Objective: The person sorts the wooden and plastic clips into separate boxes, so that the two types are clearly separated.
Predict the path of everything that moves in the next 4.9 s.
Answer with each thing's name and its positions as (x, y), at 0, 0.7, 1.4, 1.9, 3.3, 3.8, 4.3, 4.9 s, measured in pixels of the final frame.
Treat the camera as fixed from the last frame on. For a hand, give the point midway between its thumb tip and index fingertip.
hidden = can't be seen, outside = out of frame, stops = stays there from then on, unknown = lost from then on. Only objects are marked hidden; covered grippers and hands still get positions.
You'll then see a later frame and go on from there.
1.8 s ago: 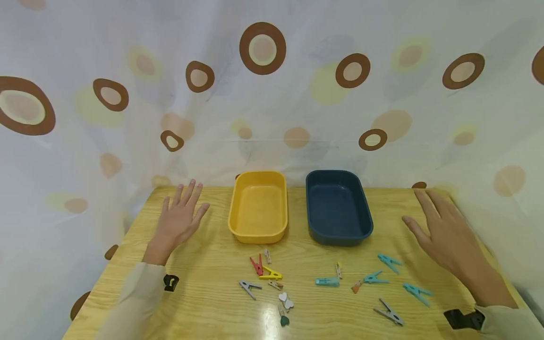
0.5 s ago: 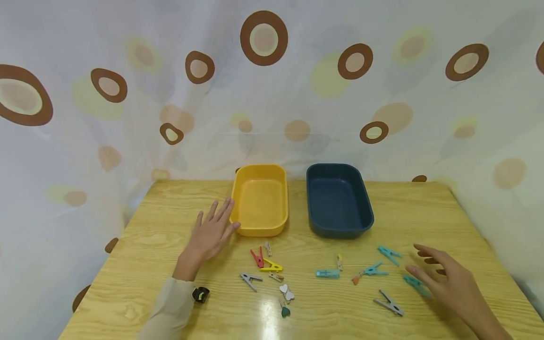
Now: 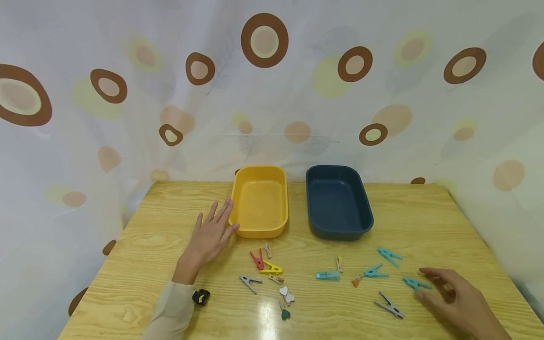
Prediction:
turquoise plastic clothespin: (415, 283) (415, 282) (410, 271) (394, 249) (300, 206) (270, 203) (250, 207) (245, 215)
right hand: (416, 275) (421, 280) (417, 269) (402, 248) (312, 207) (281, 202) (262, 206) (257, 212)

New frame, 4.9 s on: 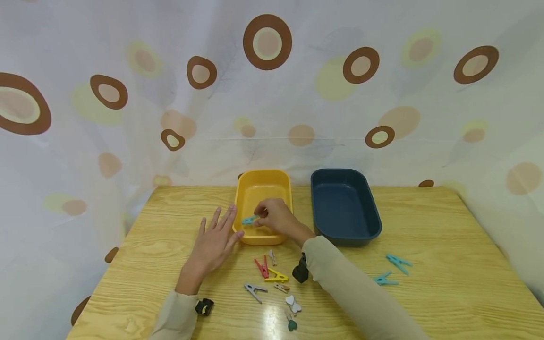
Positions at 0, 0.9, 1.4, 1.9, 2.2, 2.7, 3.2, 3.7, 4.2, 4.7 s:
right hand: (261, 218) (267, 210) (286, 214) (318, 225) (340, 231) (376, 238) (396, 247) (405, 255) (405, 262) (404, 263)

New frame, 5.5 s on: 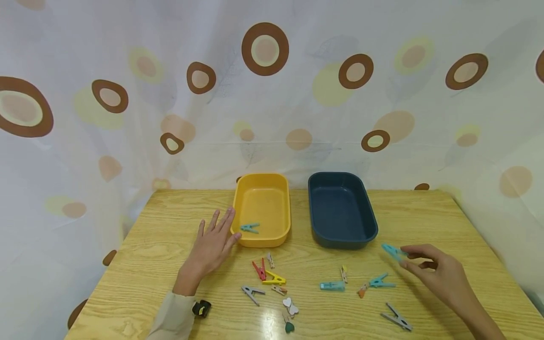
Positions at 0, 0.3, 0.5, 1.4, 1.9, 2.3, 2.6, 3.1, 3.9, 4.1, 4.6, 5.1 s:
turquoise plastic clothespin: (394, 252) (389, 247) (377, 241) (339, 226) (313, 219) (291, 213) (278, 209) (259, 206) (249, 212) (248, 213) (251, 218) (251, 218)
right hand: (401, 251) (396, 246) (386, 242) (348, 226) (322, 219) (303, 212) (289, 208) (271, 205) (260, 208) (260, 209) (260, 208) (264, 206)

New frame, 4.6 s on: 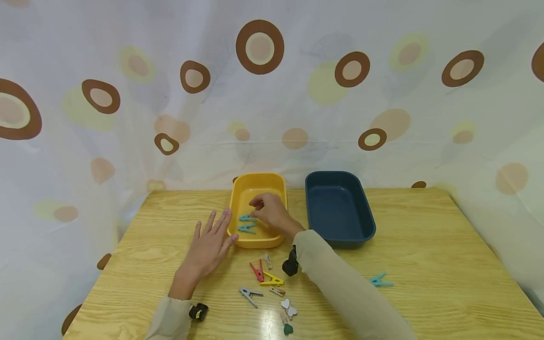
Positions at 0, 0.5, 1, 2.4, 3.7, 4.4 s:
right hand: (257, 208) (261, 206) (270, 210) (330, 235) (385, 266) (390, 274)

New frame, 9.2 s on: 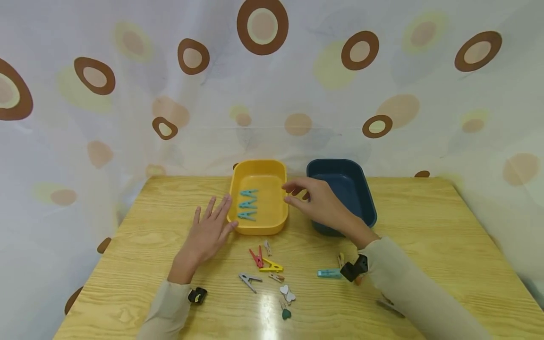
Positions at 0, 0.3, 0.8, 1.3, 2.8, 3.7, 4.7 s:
gray plastic clothespin: (390, 306) (390, 306) (390, 306) (390, 306) (390, 306) (394, 296) (358, 259)
right hand: (289, 194) (305, 210) (330, 232) (350, 252) (398, 297) (392, 290) (361, 254)

